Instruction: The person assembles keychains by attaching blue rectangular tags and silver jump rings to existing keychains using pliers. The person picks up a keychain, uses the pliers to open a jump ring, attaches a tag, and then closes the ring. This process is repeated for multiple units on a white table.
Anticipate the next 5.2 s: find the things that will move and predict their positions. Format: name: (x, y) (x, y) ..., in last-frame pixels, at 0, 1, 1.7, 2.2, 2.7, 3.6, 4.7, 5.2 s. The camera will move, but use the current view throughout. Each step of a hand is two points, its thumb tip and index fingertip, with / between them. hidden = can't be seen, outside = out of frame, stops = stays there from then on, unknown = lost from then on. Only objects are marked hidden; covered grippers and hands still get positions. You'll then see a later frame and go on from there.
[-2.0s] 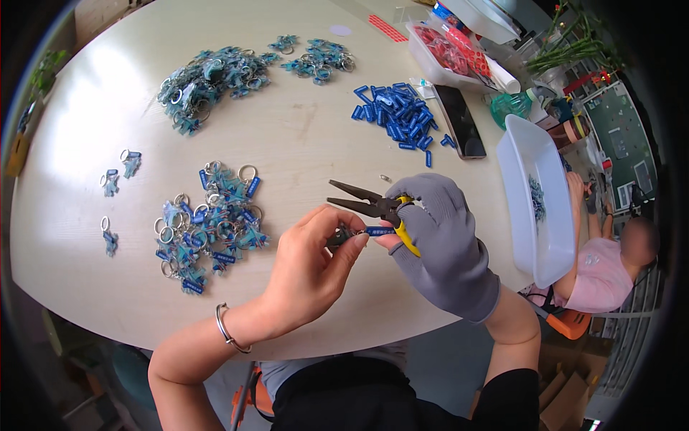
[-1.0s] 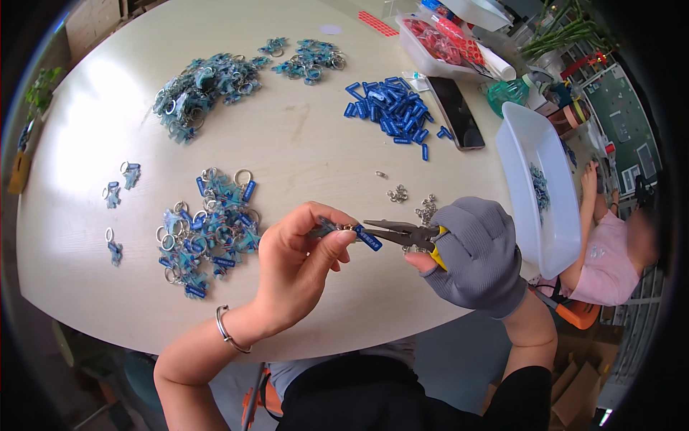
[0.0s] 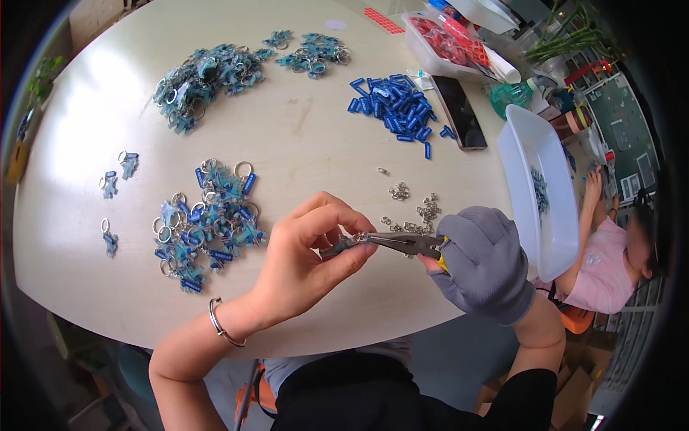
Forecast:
yellow-handled pliers: (422, 245) (424, 257) (426, 243) (432, 248) (433, 259) (424, 274) (410, 238) (412, 220)
teal charm keychain: (338, 247) (339, 251) (341, 249) (362, 242) (368, 250) hidden hidden (282, 234)
left hand: (367, 252)/(367, 231) (358, 247)/(356, 231) (364, 250)/(359, 233) (365, 253)/(374, 230) (354, 253)/(367, 233) (356, 254)/(368, 238) (324, 229)/(331, 214) (183, 123)/(164, 119)
right hand: (430, 259)/(446, 246) (430, 272)/(445, 253) (449, 255)/(450, 236) (442, 266)/(455, 252) (427, 281)/(448, 263) (423, 289)/(443, 275) (410, 259)/(430, 249) (404, 240)/(424, 236)

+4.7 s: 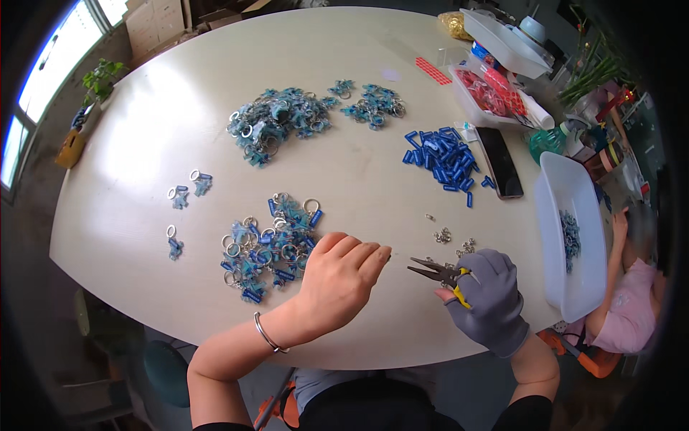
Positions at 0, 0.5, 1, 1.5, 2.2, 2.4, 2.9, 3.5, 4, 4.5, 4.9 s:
yellow-handled pliers: (448, 276) (451, 261) (450, 262) (457, 251) (465, 216) (453, 217) (461, 214) (464, 207) (443, 239) (429, 245) (434, 242)
teal charm keychain: hidden (241, 147) (318, 161) (382, 201) (402, 255) (403, 257) (400, 253) (401, 255) (410, 265) (413, 271) (412, 273)
small silver jump ring: hidden hidden hidden hidden hidden hidden hidden (454, 223) (431, 259) (422, 262) (422, 267)
left hand: (377, 263)/(384, 251) (256, 155)/(238, 149) (317, 159)/(318, 145) (376, 209)/(386, 184) (407, 263)/(408, 245) (407, 262)/(407, 246) (405, 259)/(405, 243) (406, 260)/(406, 244) (414, 275)/(417, 244) (418, 279)/(423, 246) (420, 281)/(423, 262)
right hand: (446, 294)/(463, 286) (443, 279)/(460, 276) (442, 278)/(460, 277) (448, 266)/(465, 266) (463, 231)/(466, 227) (451, 235)/(456, 230) (458, 233)/(461, 228) (461, 223)/(465, 221) (441, 264)/(446, 255) (431, 269)/(437, 257) (431, 265)/(437, 256)

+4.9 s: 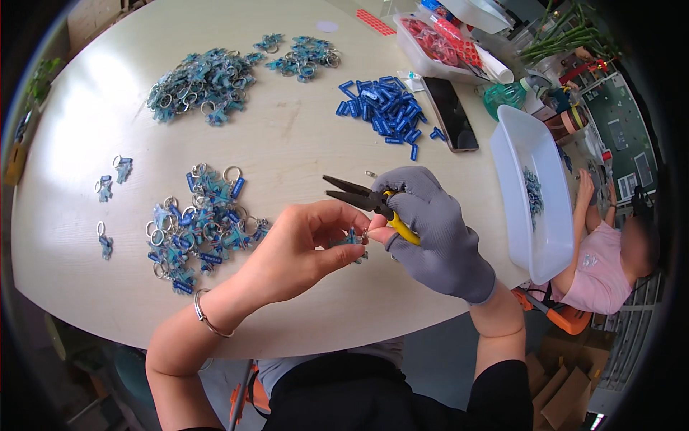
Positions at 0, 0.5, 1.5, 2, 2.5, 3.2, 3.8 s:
yellow-handled pliers: (377, 203) (395, 205) (424, 141) (400, 199) (381, 221) (378, 218) (387, 212)
blue rectangular tag: (415, 152) (415, 152) (412, 149) (382, 222) (370, 233) (373, 230) (369, 238)
left hand: (365, 251)/(366, 227) (370, 243)/(369, 230) (345, 232)/(352, 225) (343, 232)/(349, 227) (346, 240)/(350, 229) (356, 238)/(359, 232) (351, 243)/(358, 233)
right hand: (376, 231)/(382, 220) (380, 230)/(383, 221) (412, 157)/(427, 157) (396, 228)/(407, 207) (389, 244)/(395, 213) (391, 234)/(396, 210) (385, 245)/(395, 236)

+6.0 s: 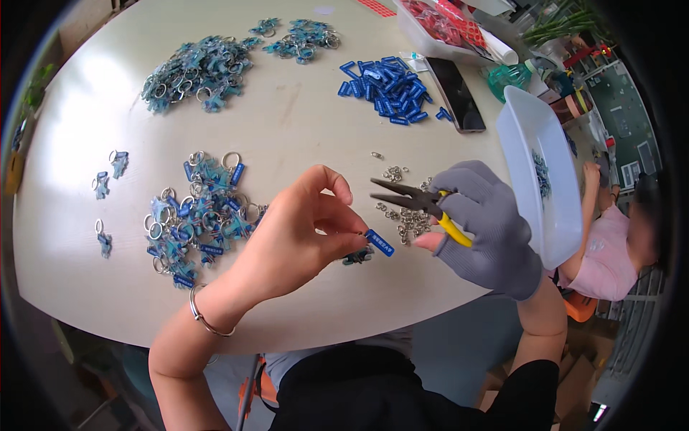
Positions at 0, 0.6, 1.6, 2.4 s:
yellow-handled pliers: (426, 203) (421, 236) (433, 249) (432, 250)
teal charm keychain: (356, 253) (348, 252) (372, 242) (374, 246)
blue rectangular tag: (379, 242) (371, 259) hidden hidden
small silver jump ring: (364, 234) (365, 243) (377, 240) (377, 244)
left hand: (362, 245)/(344, 206) (357, 253)/(352, 217) (364, 244)/(374, 224) (359, 250)/(375, 226)
right hand: (422, 246)/(446, 220) (445, 249)/(448, 229) (423, 270)/(445, 253) (423, 264)/(451, 249)

